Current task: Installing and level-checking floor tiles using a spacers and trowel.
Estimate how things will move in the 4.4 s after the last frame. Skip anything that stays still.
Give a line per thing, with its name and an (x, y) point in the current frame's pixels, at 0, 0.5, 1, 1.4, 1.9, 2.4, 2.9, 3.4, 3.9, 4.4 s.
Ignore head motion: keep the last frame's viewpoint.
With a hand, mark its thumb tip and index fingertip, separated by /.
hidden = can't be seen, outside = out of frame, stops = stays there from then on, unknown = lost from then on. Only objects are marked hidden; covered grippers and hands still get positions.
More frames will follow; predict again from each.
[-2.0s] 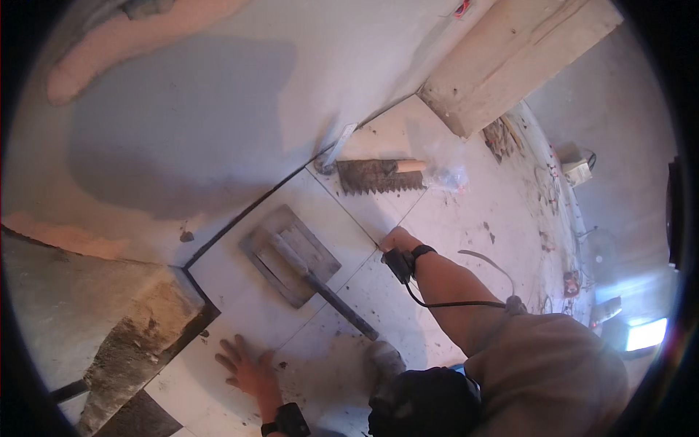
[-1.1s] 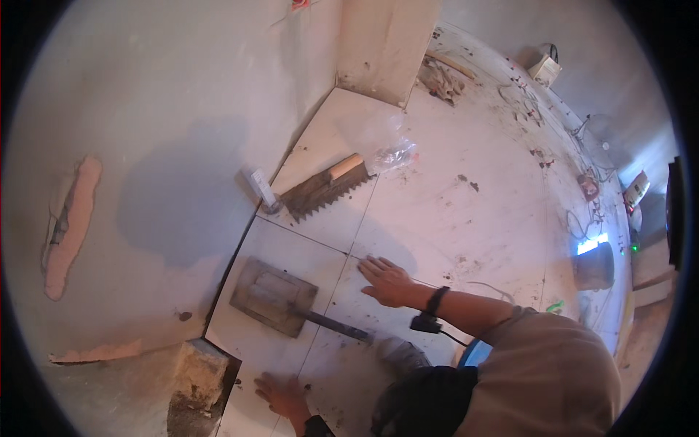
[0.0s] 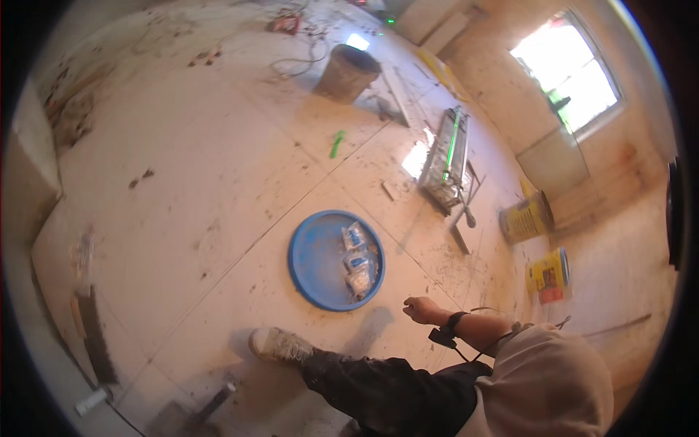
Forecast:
left hand: outside/(210, 434) (226, 425)/(201, 419) outside outside outside outside (255, 433)/outside (260, 430)/outside (261, 428)/outside (276, 434)/outside
right hand: (403, 307)/(404, 302) (390, 337)/(388, 326) (396, 328)/(401, 308) (383, 311)/(389, 310) (262, 325)/(265, 320) (157, 354)/(157, 350) (157, 346)/(158, 342) (152, 350)/(156, 338) (139, 333)/(138, 330) (121, 342)/(122, 339)

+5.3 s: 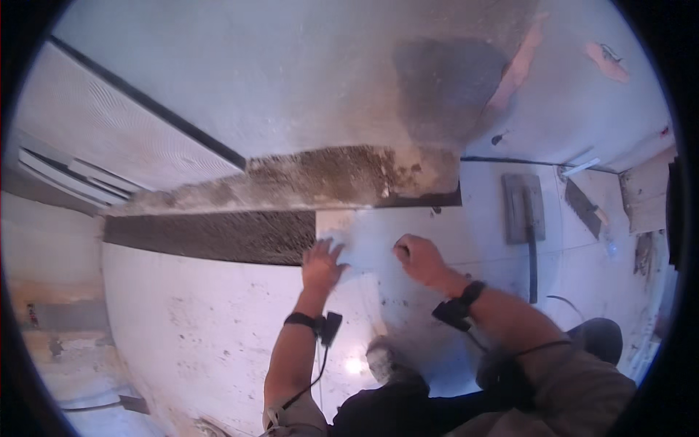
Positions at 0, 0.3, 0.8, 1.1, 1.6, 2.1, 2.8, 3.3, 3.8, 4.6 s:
white height gauge ruler with metal base: (579, 168) (579, 168) (579, 168) (579, 168) (579, 168) (579, 168) (579, 168) (579, 168) (573, 172) (511, 268)
left hand: (350, 265)/(344, 242) (351, 264)/(353, 242) (351, 259)/(351, 239) (337, 267)/(332, 264) (315, 298)/(311, 292) (303, 286)/(300, 282) (327, 357)/(324, 357) (487, 247)/(481, 249) (308, 316)/(302, 314) (354, 298)/(355, 299)
right hand: (397, 248)/(400, 247) (390, 272)/(393, 272) (384, 265)/(389, 266) (397, 263)/(403, 261) (501, 231)/(501, 226) (558, 297)/(555, 295) (521, 223)/(516, 213) (503, 240)/(493, 242) (576, 166)/(576, 165) (471, 273)/(465, 265)

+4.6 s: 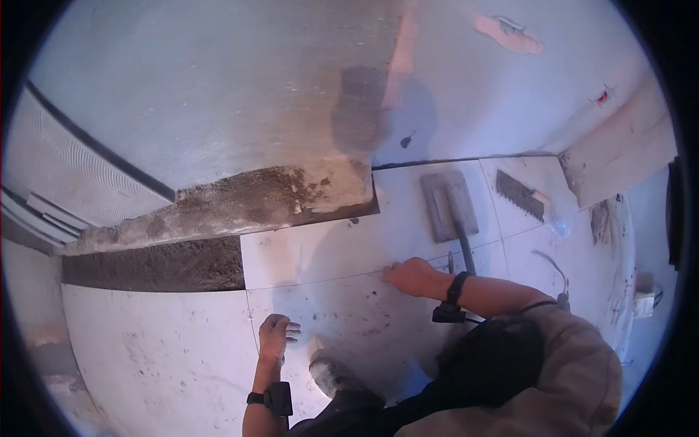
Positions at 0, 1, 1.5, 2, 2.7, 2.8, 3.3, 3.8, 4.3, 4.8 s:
white height gauge ruler with metal base: (442, 265) (440, 254) (441, 258) (439, 254) (437, 250) (437, 248) (434, 252) (438, 250) (439, 251) (435, 246)
left hand: (285, 317)/(287, 318) (290, 284)/(295, 282) (288, 286)/(296, 281) (290, 284)/(295, 281) (290, 284)/(297, 280) (290, 284)/(296, 280) (270, 293)/(271, 295) (258, 288)/(255, 292) (255, 297)/(249, 297) (318, 281)/(308, 254)
right hand: (401, 277)/(394, 271) (402, 274)/(401, 271) (400, 273)/(398, 272) (397, 272)/(396, 271) (398, 270)/(397, 268) (399, 269)/(398, 268) (397, 270)/(396, 267) (398, 270)/(398, 270) (397, 273)/(398, 271) (422, 237)/(422, 244)

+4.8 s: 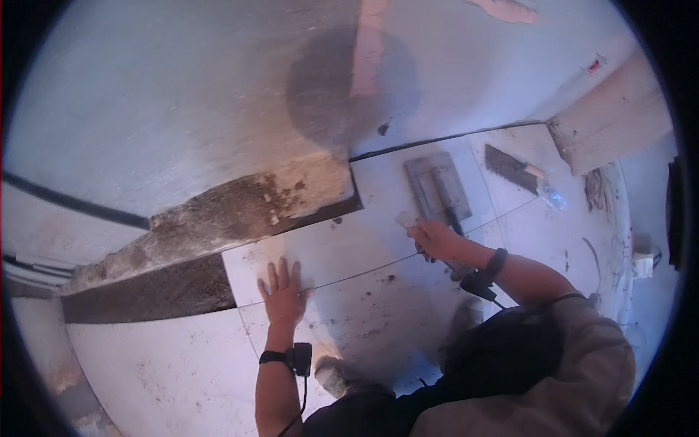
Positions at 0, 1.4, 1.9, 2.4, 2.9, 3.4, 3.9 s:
flat tile beater with black handle: (440, 194) (390, 229) (348, 258) (338, 257) (339, 251) (342, 250) (363, 256)
white height gauge ruler with metal base: (426, 243) (423, 296) stops
left hand: (309, 288)/(295, 262) (303, 287)/(268, 284) (297, 289)/(273, 282) (285, 294)/(248, 263) (284, 294)/(246, 262) (286, 293)/(250, 261) (277, 293)/(243, 260)
right hand: (411, 230)/(413, 237) (437, 238)/(443, 244) (387, 255)/(400, 249) (382, 250)/(397, 246) (378, 245)/(394, 239) (382, 249)/(397, 243) (402, 255)/(413, 252)

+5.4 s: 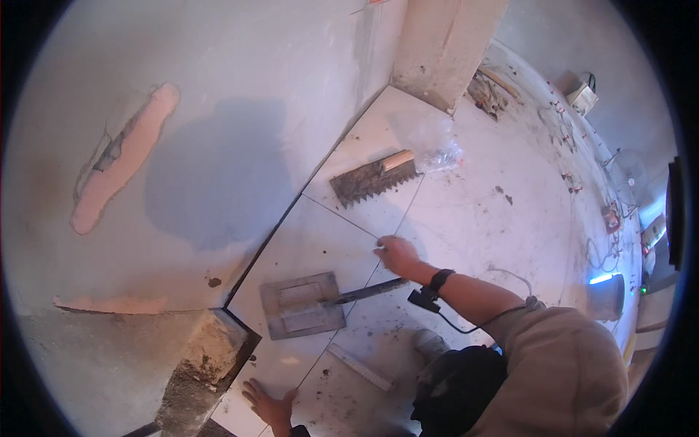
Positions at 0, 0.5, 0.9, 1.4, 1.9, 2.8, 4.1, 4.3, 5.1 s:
right hand: (371, 254)/(376, 250) (391, 244)/(391, 242) (391, 244)/(393, 242) (399, 247)/(396, 243) (397, 241)/(399, 238) (396, 246)/(395, 243) (397, 251)/(387, 241) (408, 257)/(388, 248) (380, 268)/(378, 262)

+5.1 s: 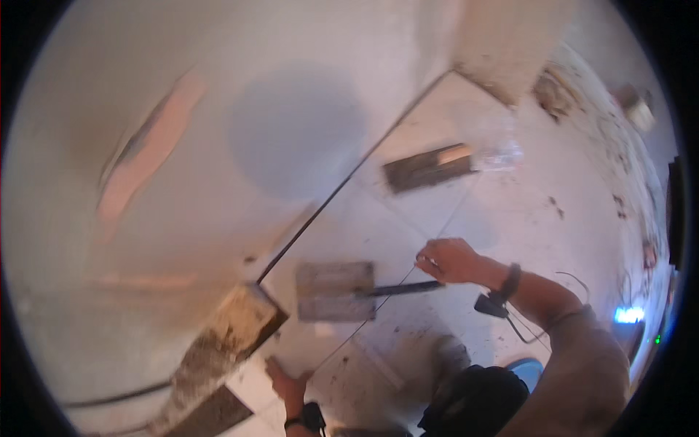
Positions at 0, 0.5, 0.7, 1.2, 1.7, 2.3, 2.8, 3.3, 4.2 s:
flat tile beater with black handle: (349, 291) (343, 289) (310, 327) (303, 353) (304, 359) (310, 359) stops
white height gauge ruler with metal base: (380, 364) (380, 364) (380, 364) (380, 364) (380, 364) (380, 364) (380, 364) (378, 385) (228, 394)
left hand: (312, 371)/(271, 356) (304, 367)/(273, 360) (294, 373)/(269, 371) (292, 379)/(274, 376) (293, 389)/(280, 375) (259, 388)/(254, 386) (284, 435)/outside (333, 426)/(334, 415) (224, 391)/(225, 391)
right hand: (425, 265)/(424, 257) (389, 284)/(407, 277) (365, 318)/(381, 308) (345, 344)/(362, 332) (347, 354)/(356, 347) (435, 276)/(437, 265) (405, 360)/(413, 347) (404, 389)/(413, 376) (406, 324)/(410, 321)

